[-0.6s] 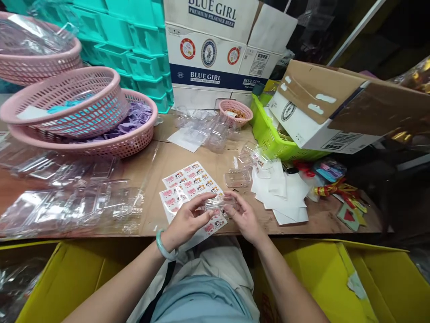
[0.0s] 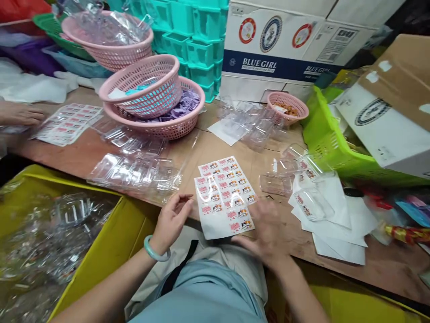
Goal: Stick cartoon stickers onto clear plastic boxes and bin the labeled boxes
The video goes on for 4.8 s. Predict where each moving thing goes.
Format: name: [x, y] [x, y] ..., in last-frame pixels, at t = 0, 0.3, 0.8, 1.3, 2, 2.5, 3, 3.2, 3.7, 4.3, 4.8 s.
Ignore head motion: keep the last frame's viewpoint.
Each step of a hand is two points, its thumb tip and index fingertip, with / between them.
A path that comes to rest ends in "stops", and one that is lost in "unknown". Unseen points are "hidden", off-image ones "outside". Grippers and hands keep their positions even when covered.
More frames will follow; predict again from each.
partly used cartoon sticker sheet: [222, 208] [213, 210] [219, 206] [218, 205] [222, 209] stops
clear plastic box: hidden hidden hidden hidden hidden hidden [196, 143] [197, 154] [221, 198] stops
stack of clear plastic boxes: [259, 131] [259, 131] [259, 131] [259, 131] [263, 125] [242, 126] [235, 131] stops
cartoon sticker: hidden hidden [208, 215] [240, 207] hidden hidden hidden hidden [224, 201] [221, 201] [222, 198]
left hand: [194, 205]/[195, 204] [196, 225]/[197, 227] [205, 223]/[208, 222] [204, 216]/[206, 204] [245, 153]/[244, 149] [235, 145]/[248, 132] [194, 152]/[185, 142] [184, 163]/[183, 152] [207, 200]/[212, 185] [206, 198]/[213, 185] [211, 202]/[214, 186]
right hand: [243, 228]/[249, 205] [206, 244]/[202, 225] [205, 219]/[197, 212] [234, 202]/[232, 188] [260, 138]/[285, 116] [238, 143]/[264, 109] [225, 148]/[232, 123] [227, 149]/[234, 125] [225, 203]/[227, 206] [219, 200]/[221, 205] [217, 200]/[219, 204]

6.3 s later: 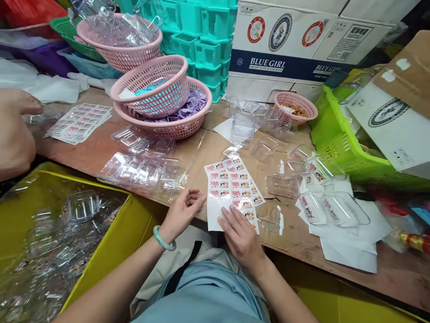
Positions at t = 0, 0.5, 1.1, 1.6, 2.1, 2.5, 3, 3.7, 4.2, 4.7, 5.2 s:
partly used cartoon sticker sheet: [230, 202] [223, 214] stops
clear plastic box: [230, 155] [230, 155] [230, 155] [230, 155] [230, 155] [230, 156] [229, 180] [225, 189] [223, 191] [226, 191] [298, 192]
cartoon sticker: hidden hidden [215, 201] [214, 201] [228, 191] [251, 181] [243, 174] [228, 193] [223, 196] [225, 195] [297, 193]
left hand: [207, 198]/[203, 193] [211, 219]/[218, 218] [212, 211]/[211, 221] [215, 210]/[216, 218] [217, 201]/[222, 200] [237, 171]/[235, 163] [226, 178]/[226, 167] [213, 190]/[218, 183] [212, 190]/[218, 184] [220, 197]/[218, 186] [227, 189]/[227, 176]
right hand: [228, 232]/[214, 218] [210, 215]/[204, 201] [217, 207]/[211, 197] [216, 203]/[212, 198] [230, 202]/[225, 191] [258, 179]/[258, 180] [243, 178]/[254, 157] [232, 199]/[232, 199] [227, 196]/[228, 196] [231, 195]/[244, 187] [295, 196]/[311, 187]

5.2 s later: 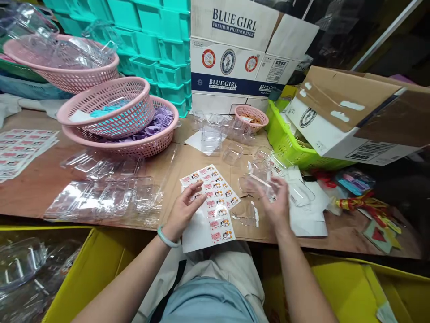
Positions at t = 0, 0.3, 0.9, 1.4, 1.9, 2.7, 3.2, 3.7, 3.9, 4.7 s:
partly used cartoon sticker sheet: [206, 221] [206, 217] [204, 220] [207, 247] [204, 232] stops
clear plastic box: [261, 186] [281, 185] [281, 191] [281, 191] [281, 191] hidden hidden hidden hidden hidden
clear plastic box: [231, 153] [231, 153] [231, 153] [231, 153] [231, 153] [232, 152] [225, 173] [202, 205] [201, 209] [201, 209]
cartoon sticker: [261, 187] [280, 187] hidden hidden hidden hidden hidden hidden hidden hidden
cartoon sticker: hidden hidden [188, 193] [193, 213] [226, 189] [244, 139] [238, 166] [206, 202] [202, 212] [201, 212]
left hand: [202, 196]/[202, 184] [191, 199]/[184, 192] [176, 226]/[175, 229] [190, 224]/[198, 221] [185, 217]/[185, 202] [217, 178]/[218, 180] [208, 171]/[217, 173] [192, 201]/[199, 195] [192, 202]/[199, 195] [199, 208]/[200, 196]
right hand: [259, 189]/[269, 179] [271, 188]/[289, 178] [200, 252]/[181, 235] [192, 220]/[187, 210] [231, 188]/[228, 185] [238, 149]/[240, 140] [236, 166]/[241, 155] [212, 205]/[213, 206] [204, 211]/[207, 215] [204, 212]/[206, 218]

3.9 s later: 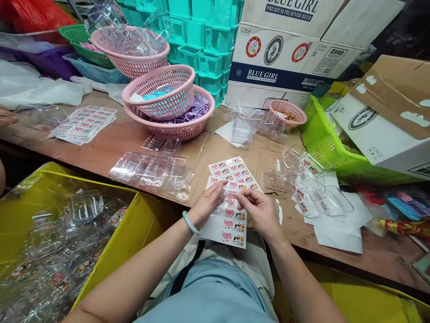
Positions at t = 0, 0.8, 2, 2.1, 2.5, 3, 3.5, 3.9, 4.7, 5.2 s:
partly used cartoon sticker sheet: [224, 216] [224, 216] [221, 211] [221, 211] [215, 228] [223, 230] [232, 216] [232, 195] [230, 174] [227, 182]
clear plastic box: [230, 193] [230, 194] [293, 206] [293, 206] hidden hidden hidden hidden hidden hidden
clear plastic box: hidden hidden hidden hidden hidden hidden hidden [275, 121] [262, 128] [253, 133]
cartoon sticker: [233, 196] [230, 195] [295, 210] [295, 210] hidden hidden hidden hidden hidden hidden
cartoon sticker: hidden hidden hidden hidden [215, 189] [221, 185] [226, 175] [269, 163] [260, 143] [255, 133]
left hand: [224, 184]/[228, 181] [231, 191]/[229, 182] [210, 186]/[210, 176] [209, 187]/[206, 171] [209, 195]/[206, 190] [221, 190]/[226, 194] [226, 183]/[227, 188] [221, 176]/[221, 167] [248, 180]/[251, 171] [244, 162]/[249, 142]
right hand: [237, 194]/[237, 199] [234, 195]/[235, 202] [233, 196]/[235, 180] [218, 191]/[220, 173] [220, 193]/[218, 178] [221, 188]/[217, 183] [229, 180]/[226, 175] [271, 163]/[268, 156] unknown

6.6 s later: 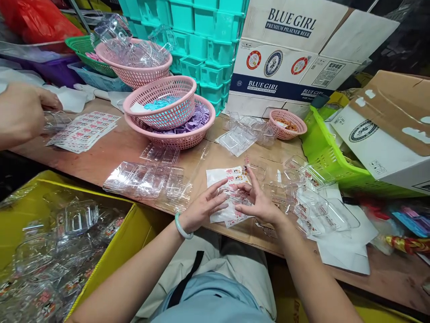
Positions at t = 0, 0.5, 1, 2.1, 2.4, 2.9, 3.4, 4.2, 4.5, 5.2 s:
partly used cartoon sticker sheet: [226, 195] [226, 195] [226, 195] [224, 195] [224, 194] [223, 202] [224, 215] [226, 216] [228, 221] [223, 214]
clear plastic box: [232, 190] [227, 195] [228, 197] [295, 162] [290, 156] [280, 160] stops
cartoon sticker: [242, 179] [231, 195] [231, 199] [294, 161] [288, 153] [276, 159] stops
left hand: [224, 194]/[226, 180] [218, 187]/[219, 183] [220, 189]/[221, 185] [233, 183]/[231, 170] [215, 180]/[207, 167] [220, 183]/[225, 177] [217, 196]/[222, 179] [218, 186]/[217, 174] [220, 186]/[218, 175] [237, 180]/[241, 185]
right hand: [237, 206]/[249, 167] [235, 197]/[235, 200] [234, 198]/[234, 202] [287, 170]/[298, 158] [283, 159]/[291, 150] [226, 195]/[221, 183] [222, 190]/[221, 179] [221, 193]/[223, 182] [226, 189]/[222, 185] [232, 196]/[236, 178]

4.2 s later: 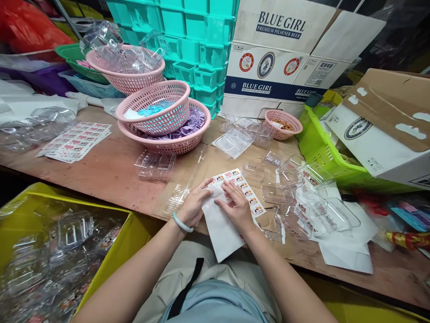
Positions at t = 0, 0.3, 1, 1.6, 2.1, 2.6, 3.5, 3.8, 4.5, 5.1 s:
partly used cartoon sticker sheet: [225, 222] [228, 226] [222, 220] [221, 219] [221, 219] [221, 219] [221, 219] [221, 219] [224, 210] [227, 213]
clear plastic box: [253, 172] [253, 172] [253, 172] [251, 165] [226, 188] [222, 196] [225, 196] [235, 208] [262, 171] [262, 171]
cartoon sticker: hidden [226, 189] [233, 188] [254, 159] [234, 175] [225, 203] [225, 202] [236, 209] [262, 171] [262, 171]
left hand: [216, 191]/[214, 178] [218, 191]/[215, 179] [235, 184]/[239, 189] [230, 182]/[229, 168] [220, 205]/[218, 191] [215, 204]/[215, 192] [223, 204]/[215, 193] [234, 213]/[231, 194] [213, 199]/[201, 196] [218, 203]/[211, 184]
right hand: [219, 198]/[220, 186] [224, 193]/[220, 189] [231, 200]/[234, 182] [246, 180]/[248, 158] [234, 202]/[233, 176] [227, 202]/[230, 207] [232, 200]/[243, 190] [243, 216]/[240, 193] [236, 192]/[234, 182] [219, 207]/[215, 198]

